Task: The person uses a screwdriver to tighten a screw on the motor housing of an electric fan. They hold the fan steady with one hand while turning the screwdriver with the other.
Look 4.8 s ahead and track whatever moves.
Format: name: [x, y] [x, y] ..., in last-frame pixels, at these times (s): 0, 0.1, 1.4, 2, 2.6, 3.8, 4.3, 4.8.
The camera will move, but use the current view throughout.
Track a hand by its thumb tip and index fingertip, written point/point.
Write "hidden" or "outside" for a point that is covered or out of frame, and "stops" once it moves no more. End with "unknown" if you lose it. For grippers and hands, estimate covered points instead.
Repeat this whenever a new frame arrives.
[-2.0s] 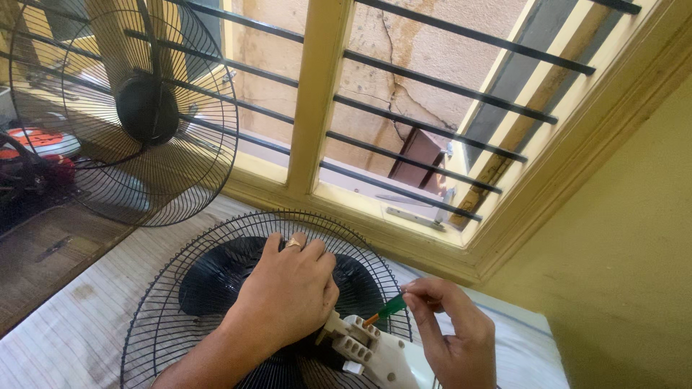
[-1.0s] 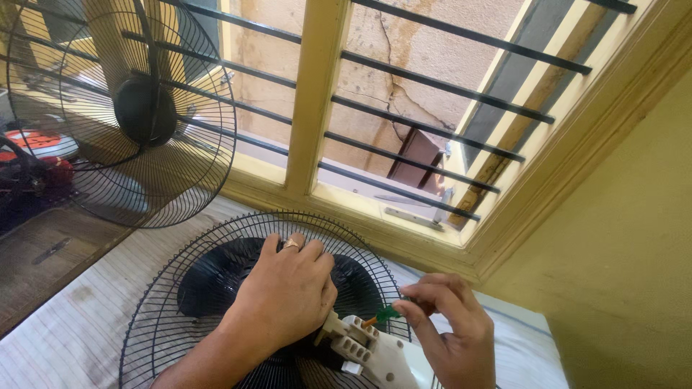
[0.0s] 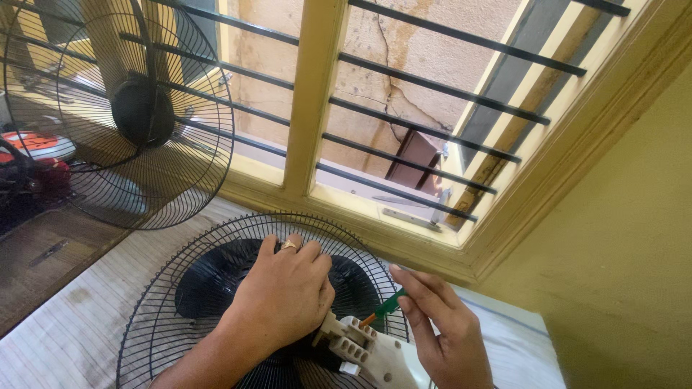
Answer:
right hand: [404, 303]/[397, 271] [403, 303]/[396, 267] [395, 314]/[389, 281] [396, 320]/[386, 295] [398, 315]/[394, 292] [402, 308]/[402, 291] stops

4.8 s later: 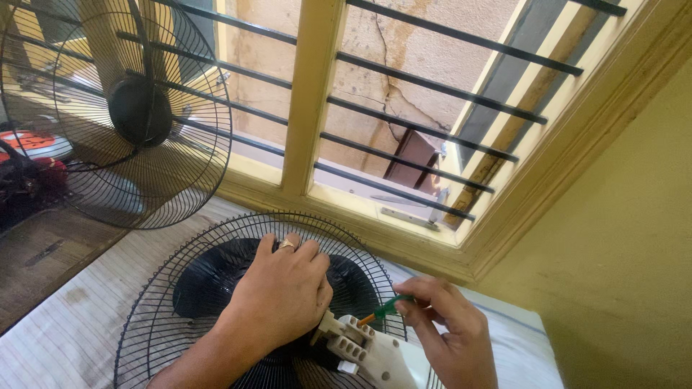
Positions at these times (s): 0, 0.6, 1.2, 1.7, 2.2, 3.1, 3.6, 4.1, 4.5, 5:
right hand: [401, 308]/[399, 288] [398, 316]/[404, 285] [395, 308]/[401, 290] [417, 303]/[401, 288] [405, 304]/[405, 286] [404, 307]/[405, 290] stops

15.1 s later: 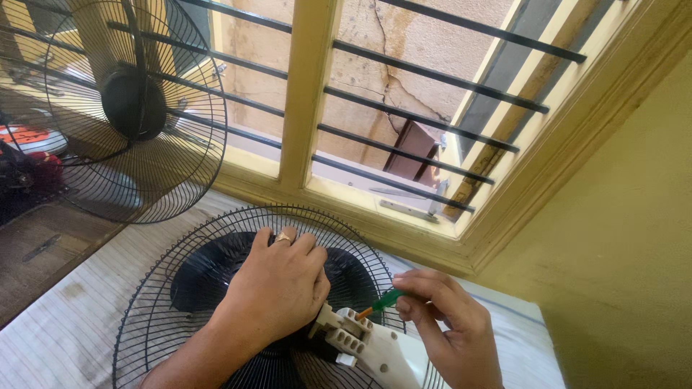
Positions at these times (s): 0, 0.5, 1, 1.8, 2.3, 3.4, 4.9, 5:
right hand: [406, 305]/[399, 282] [394, 308]/[396, 283] [396, 303]/[393, 278] [397, 308]/[392, 283] [394, 307]/[395, 281] [395, 307]/[393, 288] [390, 311]/[390, 286] [389, 315]/[391, 286]

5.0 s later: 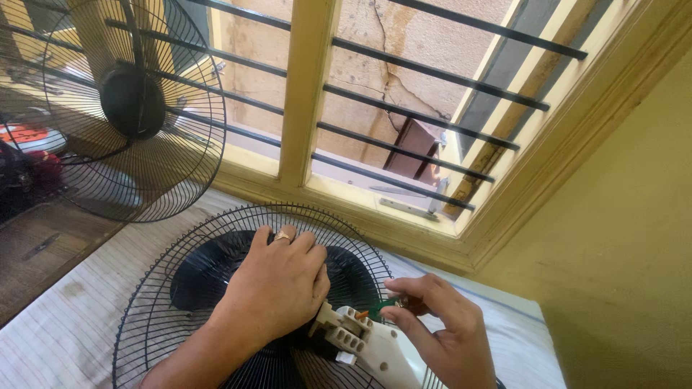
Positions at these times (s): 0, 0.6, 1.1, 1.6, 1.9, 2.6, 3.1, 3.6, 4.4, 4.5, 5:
right hand: [387, 313]/[389, 284] [388, 305]/[391, 284] [393, 305]/[391, 284] [386, 309]/[389, 281] [389, 306]/[394, 280] [390, 303]/[393, 283] [393, 302]/[396, 282] [390, 301]/[393, 283] [400, 296]/[410, 284] stops

